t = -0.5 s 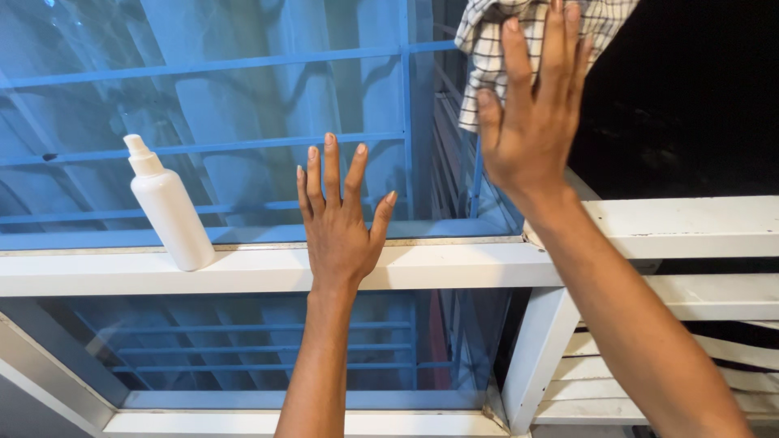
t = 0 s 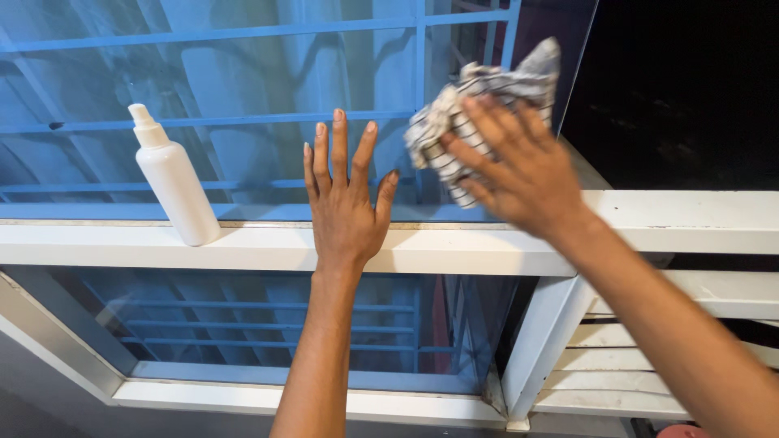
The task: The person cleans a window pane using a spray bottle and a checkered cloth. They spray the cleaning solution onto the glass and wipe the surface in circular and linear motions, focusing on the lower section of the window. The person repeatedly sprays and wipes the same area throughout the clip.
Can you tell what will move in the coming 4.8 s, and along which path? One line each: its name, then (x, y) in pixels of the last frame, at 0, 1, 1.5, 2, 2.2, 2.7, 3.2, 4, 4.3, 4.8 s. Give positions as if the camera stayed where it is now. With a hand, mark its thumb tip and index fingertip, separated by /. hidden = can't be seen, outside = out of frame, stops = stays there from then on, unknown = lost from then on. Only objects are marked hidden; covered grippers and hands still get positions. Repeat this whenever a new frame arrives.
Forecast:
checkered cloth: (481, 122) (512, 71) (498, 65) (456, 176) (522, 111) (432, 189) (499, 174) (452, 139) (517, 80) (443, 114)
left hand: (396, 173)/(372, 125) (381, 168)/(368, 127) stops
right hand: (455, 185)/(443, 137) (459, 104)/(479, 53) (459, 120)/(472, 57) (474, 218)/(432, 202) (529, 158)/(495, 149) (444, 229)/(414, 224) (496, 217)/(470, 207) (443, 197)/(421, 162) (488, 142)/(487, 92) (419, 168)/(408, 119)

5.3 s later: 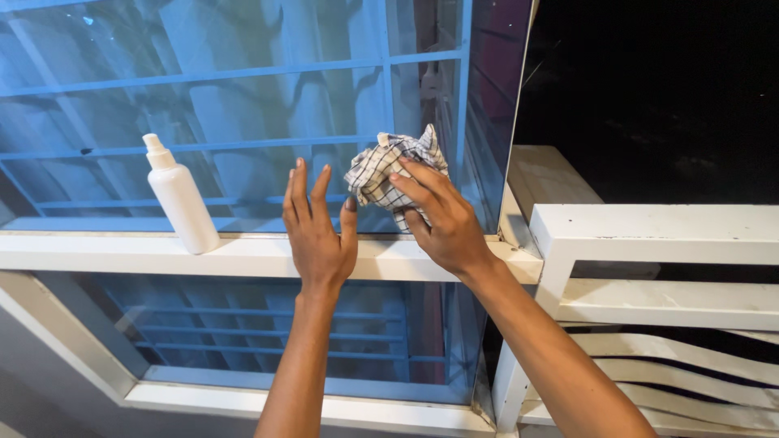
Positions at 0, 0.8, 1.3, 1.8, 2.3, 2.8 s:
checkered cloth: (394, 173) (416, 233) (401, 237) (399, 170) (408, 123) (417, 141)
left hand: (349, 201)/(324, 167) (388, 257)/(390, 241) (405, 248)/(404, 226) (381, 157)/(348, 133) (412, 122)/(416, 89) (439, 180)/(444, 136)
right hand: (405, 210)/(393, 175) (440, 247)/(439, 195) (408, 273)/(417, 230) (469, 220)/(472, 161) (487, 192)/(503, 131) (498, 174)/(525, 112)

